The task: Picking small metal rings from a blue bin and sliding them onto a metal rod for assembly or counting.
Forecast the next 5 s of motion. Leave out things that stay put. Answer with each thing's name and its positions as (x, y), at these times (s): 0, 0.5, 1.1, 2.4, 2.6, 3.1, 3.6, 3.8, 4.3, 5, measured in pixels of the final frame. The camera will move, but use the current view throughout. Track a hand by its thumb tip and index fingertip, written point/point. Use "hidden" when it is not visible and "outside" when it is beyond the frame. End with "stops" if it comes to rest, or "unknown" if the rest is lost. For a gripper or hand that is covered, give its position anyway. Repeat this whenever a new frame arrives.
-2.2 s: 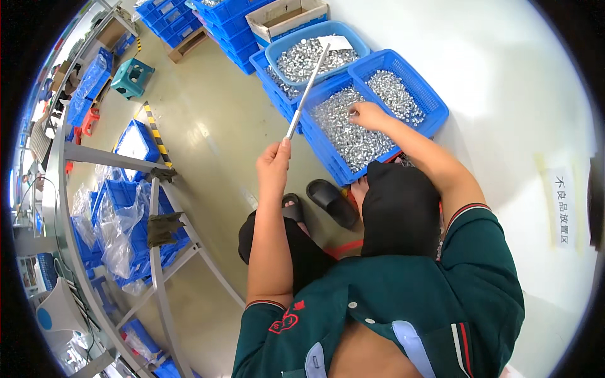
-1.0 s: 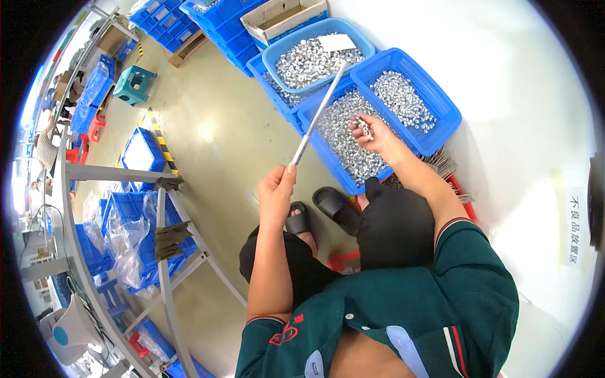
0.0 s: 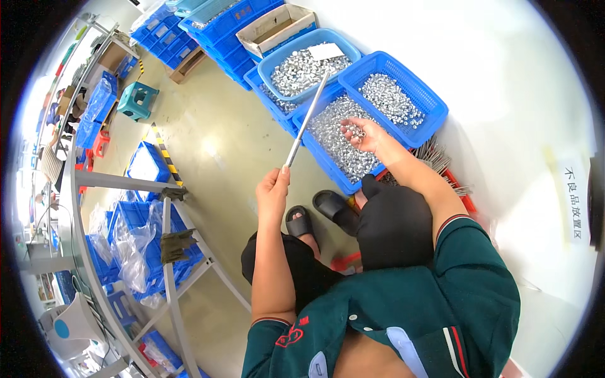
metal rod: (307, 119) (316, 122) (318, 128) (316, 122) (316, 123) (316, 126) (317, 129) (319, 126) (313, 116) (320, 124)
handful of small metal rings: (355, 132) (363, 122) (365, 100) (361, 104) (359, 105) (359, 101) (365, 95) (361, 97) (357, 106) (362, 96)
right hand: (352, 117)/(344, 122) (357, 102)/(353, 111) (350, 80)/(341, 86) (349, 86)/(347, 94) (349, 83)/(348, 92) (349, 82)/(346, 86) (345, 84)/(349, 89) (339, 87)/(345, 93) (345, 94)/(337, 100) (351, 75)/(347, 82)

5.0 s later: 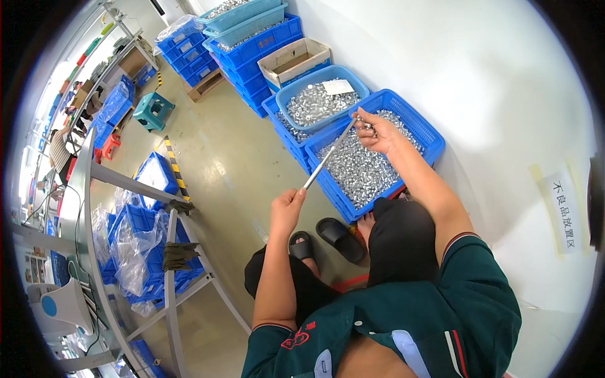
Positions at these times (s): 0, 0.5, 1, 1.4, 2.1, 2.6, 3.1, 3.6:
metal rod: (330, 153) (330, 152) (328, 145) (324, 140) (323, 151) (328, 154) (326, 152) (320, 148)
handful of small metal rings: (368, 129) (366, 128) (350, 142) (355, 144) (364, 132) (366, 129) (359, 130) (363, 137)
left hand: (302, 190)/(298, 206) (303, 189)/(299, 206) (308, 182)/(307, 198) (305, 179)/(305, 195) (299, 189)/(296, 205) stops
right hand: (360, 110)/(356, 117) (356, 110)/(354, 117) (336, 131)/(335, 138) (346, 132)/(340, 139) (356, 115)/(349, 119) (360, 107)/(355, 115) (348, 114)/(339, 123) (353, 124)/(350, 127)

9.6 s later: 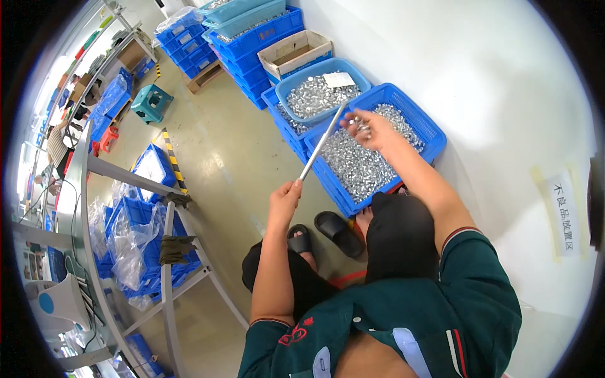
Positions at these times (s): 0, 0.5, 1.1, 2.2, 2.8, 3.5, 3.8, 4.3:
right hand: (354, 117)/(348, 120) (355, 123)/(350, 125) (362, 104)/(355, 111) (356, 119)/(349, 121) (364, 100)/(360, 110) (339, 121)/(340, 124) (353, 125)/(348, 123) (364, 102)/(363, 109)

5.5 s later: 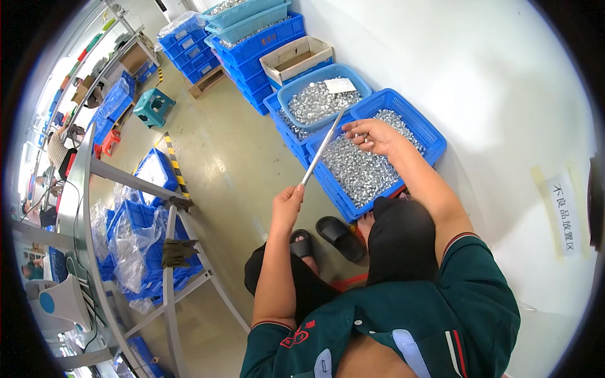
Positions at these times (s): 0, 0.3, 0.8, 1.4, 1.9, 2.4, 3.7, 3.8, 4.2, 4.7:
right hand: (350, 126)/(344, 131) (358, 112)/(357, 120) (358, 109)/(354, 115) (352, 130)/(347, 130) (359, 112)/(349, 121) (355, 114)/(346, 126) (357, 111)/(353, 116) (355, 112)/(353, 118) (347, 128)/(346, 134) (352, 134)/(347, 134)

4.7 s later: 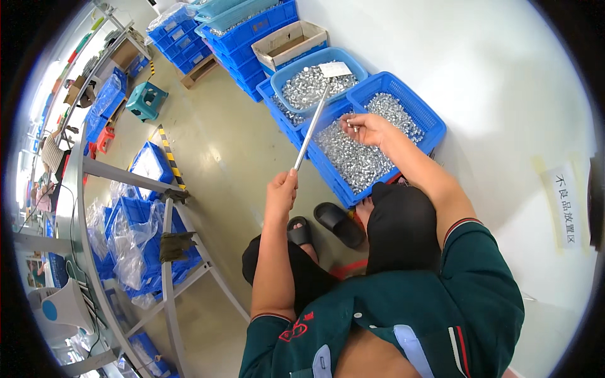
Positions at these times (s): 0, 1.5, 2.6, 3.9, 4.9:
metal rod: (313, 126) (320, 134) (325, 139) (322, 138) (315, 134)
handful of small metal rings: (355, 129) (355, 120) (359, 113) (361, 116) (350, 121)
right hand: (349, 119)/(344, 119) (347, 108)/(339, 111) (354, 95)/(351, 99) (353, 105)/(348, 106) (343, 105)/(331, 107)

